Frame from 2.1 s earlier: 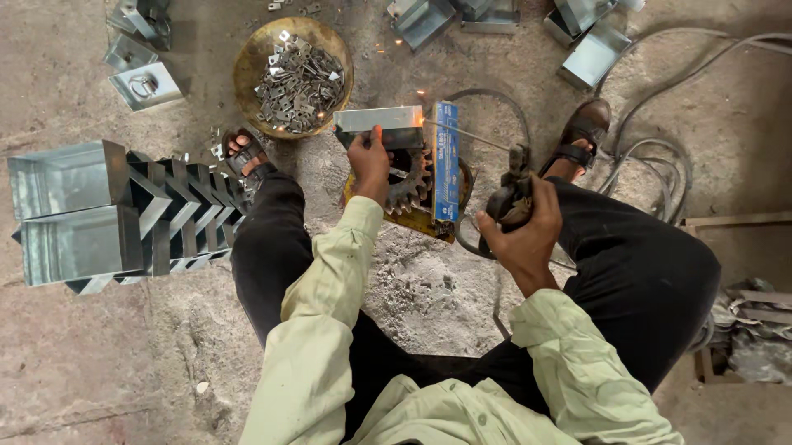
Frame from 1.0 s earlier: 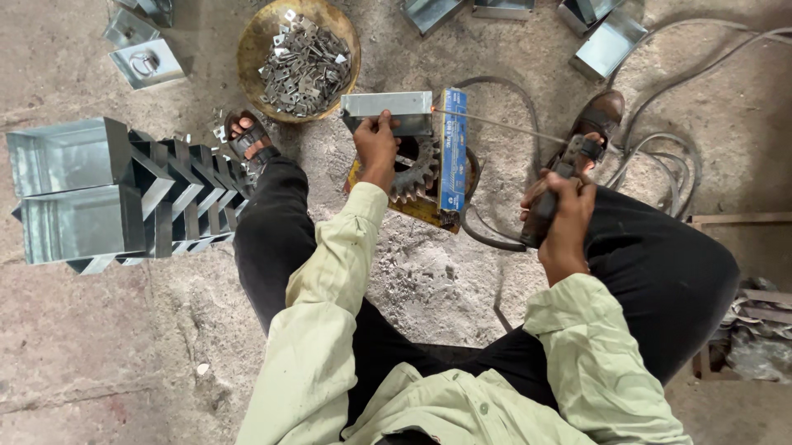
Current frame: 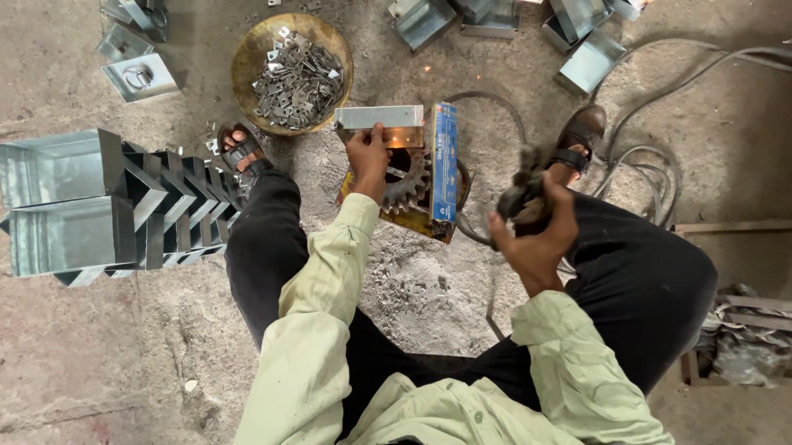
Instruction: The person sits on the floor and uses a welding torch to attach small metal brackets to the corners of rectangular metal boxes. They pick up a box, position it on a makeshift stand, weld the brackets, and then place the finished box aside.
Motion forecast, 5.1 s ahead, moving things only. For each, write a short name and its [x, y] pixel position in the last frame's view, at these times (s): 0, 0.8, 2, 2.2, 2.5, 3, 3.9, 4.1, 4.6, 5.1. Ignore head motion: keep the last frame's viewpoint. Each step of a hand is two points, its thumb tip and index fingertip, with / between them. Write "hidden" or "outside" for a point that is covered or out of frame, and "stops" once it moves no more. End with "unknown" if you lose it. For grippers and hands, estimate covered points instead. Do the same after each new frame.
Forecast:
black welding electrode holder: [525, 195] [507, 197] [517, 191] [513, 191] [509, 195] [509, 195] [582, 187] [581, 193] [582, 184] [561, 192]
rectangular sheet metal box: [380, 125] [381, 125] [382, 125] [382, 123] [382, 123] [381, 124] [365, 146] outside [418, 16] [418, 16]
rectangular sheet metal box: [59, 167] [59, 167] [59, 167] [59, 167] [59, 167] [59, 167] [59, 167] [59, 167] [69, 212] [99, 224]
rectangular sheet metal box: [72, 235] [72, 235] [72, 235] [72, 235] [72, 235] [72, 235] [72, 235] [72, 235] [72, 235] [86, 298]
left hand: [378, 123]/[383, 134] [379, 124]/[385, 132] [381, 124]/[382, 127] [382, 124]/[386, 129] [381, 123]/[385, 129] [382, 122]/[388, 129] [364, 114]/[360, 115] [396, 17]/outside [140, 195]/[75, 187] [132, 227]/[143, 238]
right hand: [495, 211]/[542, 176] [481, 215]/[524, 184] [487, 210]/[531, 176] [484, 209]/[527, 176] [483, 210]/[524, 177] [479, 214]/[521, 176] [552, 198]/[607, 183] [568, 193]/[614, 187] [575, 193]/[612, 170] [552, 189]/[584, 169]

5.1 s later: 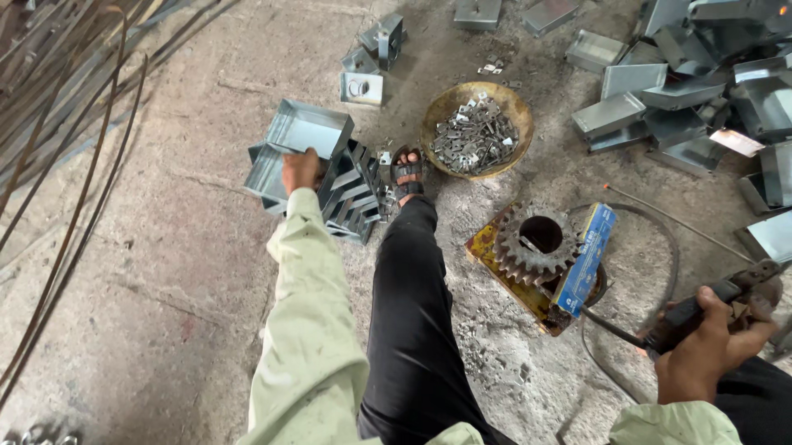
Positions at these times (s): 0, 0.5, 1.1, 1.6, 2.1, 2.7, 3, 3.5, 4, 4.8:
black welding electrode holder: [705, 309] [722, 300] [699, 301] [722, 302] [716, 303] [726, 307] [717, 307] [683, 296] [666, 286] [666, 285]
rectangular sheet metal box: [308, 132] [275, 140] [339, 264] [347, 214] [332, 130] [482, 114] [567, 202] [557, 197] stops
rectangular sheet metal box: [277, 176] [256, 175] [298, 291] [286, 206] [280, 112] [298, 114] stops
left hand: [312, 148]/[309, 161] [260, 183]/[258, 180] [318, 285]/[311, 278] [303, 228]/[304, 215] [301, 133]/[301, 120] [444, 130]/[449, 116] [548, 179]/[554, 177] [541, 180]/[549, 177] [552, 154]/[558, 149] [551, 132]/[557, 126]
right hand: [698, 302]/[743, 300] [714, 293]/[761, 293] [714, 287]/[756, 294] [719, 287]/[766, 291] [710, 289]/[754, 298] [715, 293]/[759, 298] [684, 289]/[751, 293] [641, 293]/[705, 279] [630, 287]/[689, 268] [627, 289]/[677, 274]

